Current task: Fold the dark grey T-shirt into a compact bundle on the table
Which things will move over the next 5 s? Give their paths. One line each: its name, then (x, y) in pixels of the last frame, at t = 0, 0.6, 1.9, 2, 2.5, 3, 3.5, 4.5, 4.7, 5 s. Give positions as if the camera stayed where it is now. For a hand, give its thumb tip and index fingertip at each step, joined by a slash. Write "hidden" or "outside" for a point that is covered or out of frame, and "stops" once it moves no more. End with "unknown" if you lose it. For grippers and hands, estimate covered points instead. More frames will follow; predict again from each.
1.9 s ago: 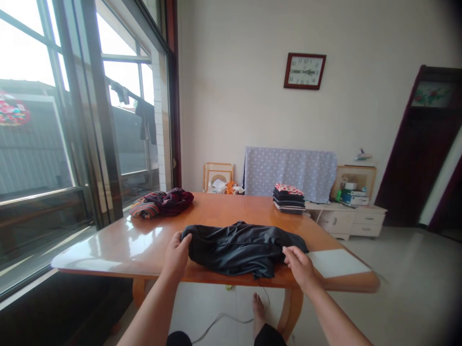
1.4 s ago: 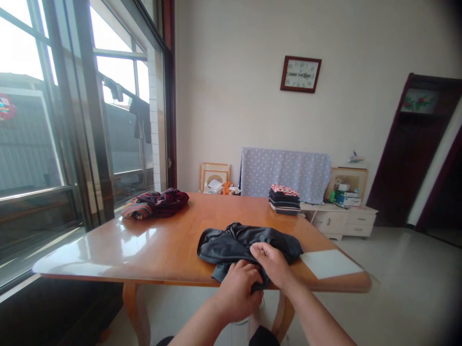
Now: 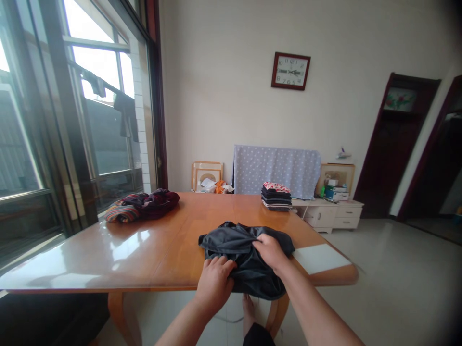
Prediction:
dark grey T-shirt: (245, 258) (256, 264) (244, 269) (241, 267) (231, 260) (226, 261) (231, 262) (231, 255) stops
left hand: (228, 281)/(235, 273) (232, 253)/(226, 269) (229, 240)/(230, 239) (215, 233)/(218, 234) (174, 228)/(178, 228) (205, 238)/(202, 233) (175, 231)/(175, 233) (216, 242)/(215, 240) (217, 247)/(214, 229) (217, 245)/(217, 241)
right hand: (255, 242)/(258, 245) (290, 230)/(288, 231) (260, 238)/(256, 232) (263, 231)/(262, 228) (279, 223)/(281, 222) (235, 247)/(234, 244) (264, 228)/(264, 229) (246, 241)/(245, 245) (243, 245)/(241, 234) (244, 244)/(247, 229)

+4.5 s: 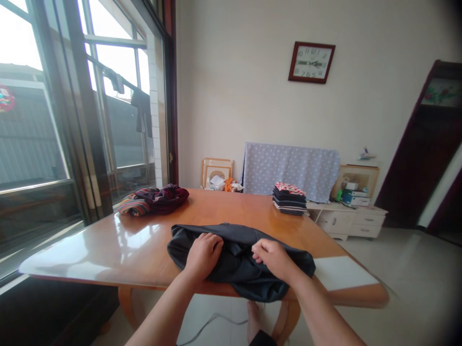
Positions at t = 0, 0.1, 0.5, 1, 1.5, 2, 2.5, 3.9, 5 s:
left hand: (224, 244)/(223, 242) (225, 250)/(223, 229) (226, 247)/(225, 243) (206, 221)/(204, 221) (198, 224)/(197, 230) (213, 234)/(215, 235) (215, 247)/(216, 240) (179, 232)/(190, 231) (193, 243)/(189, 235)
right hand: (256, 246)/(255, 251) (253, 250)/(251, 238) (254, 249)/(257, 232) (264, 232)/(262, 237) (292, 223)/(293, 221) (248, 257)/(247, 241) (273, 218)/(274, 226) (282, 226)/(281, 224) (289, 248)/(289, 246)

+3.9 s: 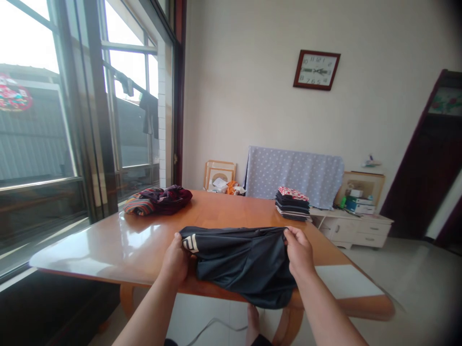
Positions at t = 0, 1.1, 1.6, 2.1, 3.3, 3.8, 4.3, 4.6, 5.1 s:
dark grey T-shirt: (242, 263) (241, 265) (241, 265) (242, 263) (248, 267) (250, 265) (248, 265) (249, 271) (245, 265)
left hand: (183, 232)/(194, 232) (196, 244)/(193, 236) (190, 238)/(187, 235) unknown
right hand: (285, 230)/(285, 229) (292, 253)/(292, 251) (291, 251)/(290, 251) (281, 255)/(278, 246) (279, 257)/(275, 259) (304, 249)/(298, 246) (305, 248)/(298, 235) (299, 245)/(291, 231) (274, 252)/(268, 245)

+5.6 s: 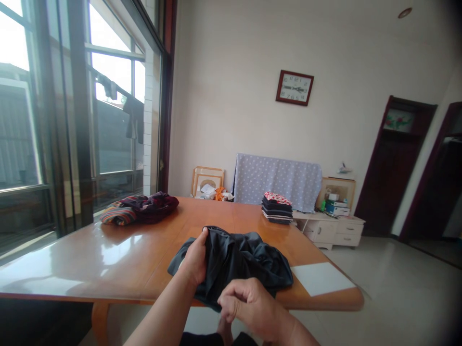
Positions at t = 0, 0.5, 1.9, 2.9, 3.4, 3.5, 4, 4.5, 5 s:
dark grey T-shirt: (232, 263) (230, 269) (242, 270) (241, 263) (241, 260) (242, 263) (245, 262) (237, 262) (237, 264)
left hand: (212, 231)/(223, 237) (216, 231)/(231, 241) (224, 240)/(222, 230) (207, 215)/(203, 218) (211, 243)/(207, 250) (212, 251)/(207, 257) (209, 259)/(208, 261) (178, 233)/(177, 235) (180, 232)/(180, 237)
right hand: (224, 299)/(221, 306) (242, 263)/(243, 269) (256, 297)/(256, 278) (290, 232)/(293, 231) unknown

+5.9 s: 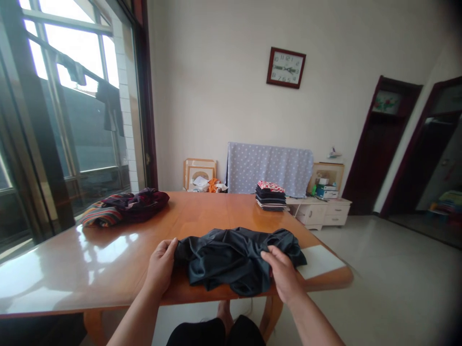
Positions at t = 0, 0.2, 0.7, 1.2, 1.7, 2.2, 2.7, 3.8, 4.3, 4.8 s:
dark grey T-shirt: (238, 259) (239, 260) (241, 260) (247, 245) (236, 242) (235, 243) (236, 244) (237, 259) stops
left hand: (180, 240)/(179, 247) (184, 241)/(181, 245) (227, 260)/(240, 244) (216, 209)/(215, 213) (198, 201)/(195, 195) (194, 201)/(186, 192) (190, 209)/(184, 200) (181, 231)/(179, 236) (176, 237)/(175, 248) (168, 244)/(171, 254)
right hand: (263, 253)/(264, 257) (251, 278)/(253, 288) (288, 253)/(282, 240) (299, 209)/(298, 207) (295, 205)/(292, 207) (293, 206)/(291, 206) (295, 208)/(292, 204) (290, 238)/(289, 236) (291, 244)/(288, 241) (297, 245)/(291, 243)

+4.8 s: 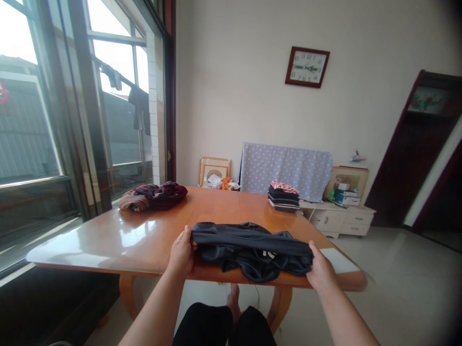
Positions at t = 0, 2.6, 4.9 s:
dark grey T-shirt: (249, 250) (237, 257) (227, 223)
left hand: (191, 226)/(192, 236) (236, 236)/(238, 227) unknown
right hand: (308, 241)/(302, 240) (240, 252)/(232, 241) (257, 186)/(257, 185)

